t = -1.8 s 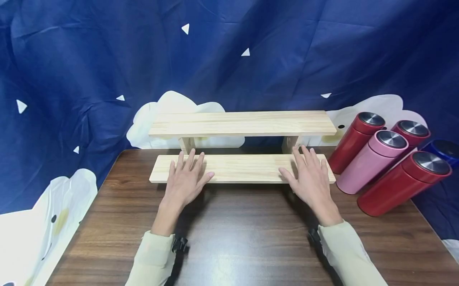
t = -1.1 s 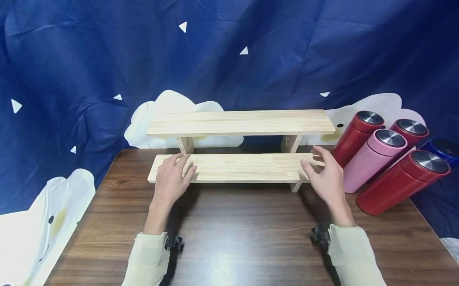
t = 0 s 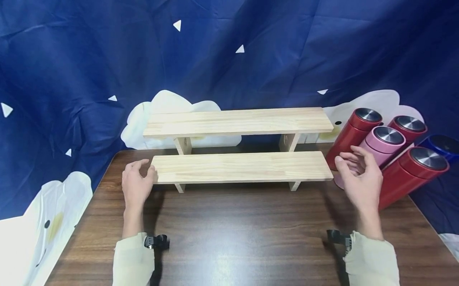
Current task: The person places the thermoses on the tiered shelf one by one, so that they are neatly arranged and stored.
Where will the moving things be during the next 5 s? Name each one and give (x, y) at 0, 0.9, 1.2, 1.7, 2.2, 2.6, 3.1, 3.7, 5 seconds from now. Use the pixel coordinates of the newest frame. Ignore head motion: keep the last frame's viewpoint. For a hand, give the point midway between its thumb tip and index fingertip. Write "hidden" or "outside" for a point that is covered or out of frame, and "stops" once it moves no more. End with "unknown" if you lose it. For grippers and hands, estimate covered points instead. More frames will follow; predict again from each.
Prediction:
right hand: (349, 152) (430, 156) (443, 170) (426, 184) (403, 194) (391, 196) (385, 195) (386, 195) (376, 187)

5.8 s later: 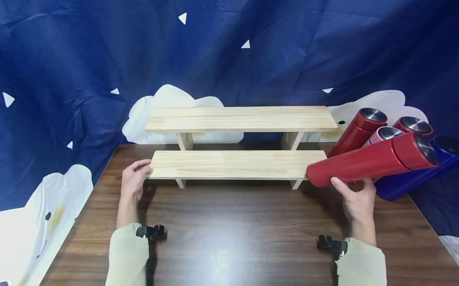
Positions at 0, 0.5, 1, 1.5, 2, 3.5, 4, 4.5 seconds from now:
red thermos: (371, 161) (348, 147) (319, 137) (299, 128) (283, 116) (226, 77) (216, 77) (211, 77)
right hand: (344, 171) (323, 160) (300, 150) (282, 142) (268, 132) (224, 96) (219, 94) (216, 95)

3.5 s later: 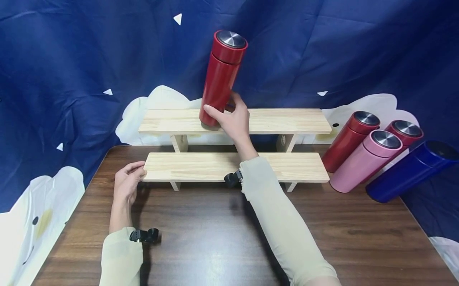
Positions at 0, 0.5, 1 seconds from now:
red thermos: (222, 79) (212, 79) (207, 78)

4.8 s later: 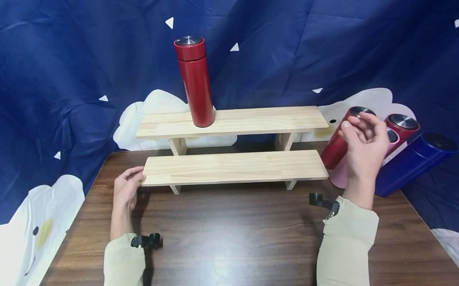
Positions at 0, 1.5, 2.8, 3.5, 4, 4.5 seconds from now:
pink thermos: (343, 172) (343, 172) (343, 172) (364, 152) (366, 150) (367, 136)
right hand: (355, 119) (373, 172) (356, 174) (352, 170) (351, 168) (351, 158)

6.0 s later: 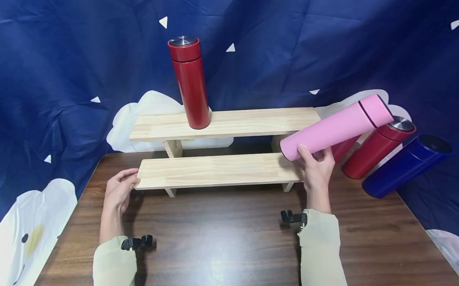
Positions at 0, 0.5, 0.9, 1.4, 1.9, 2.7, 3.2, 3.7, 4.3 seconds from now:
pink thermos: (336, 128) (327, 118) (319, 105) (301, 92) (275, 83) (249, 81) (244, 80) stops
right hand: (310, 142) (300, 133) (293, 123) (279, 113) (262, 107) (246, 103) (246, 102) (246, 102) (262, 106)

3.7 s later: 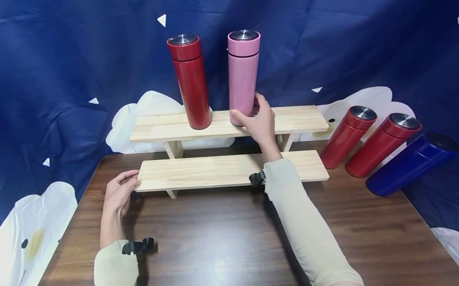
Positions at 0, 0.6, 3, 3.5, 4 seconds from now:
right hand: (247, 101) (264, 105) unknown

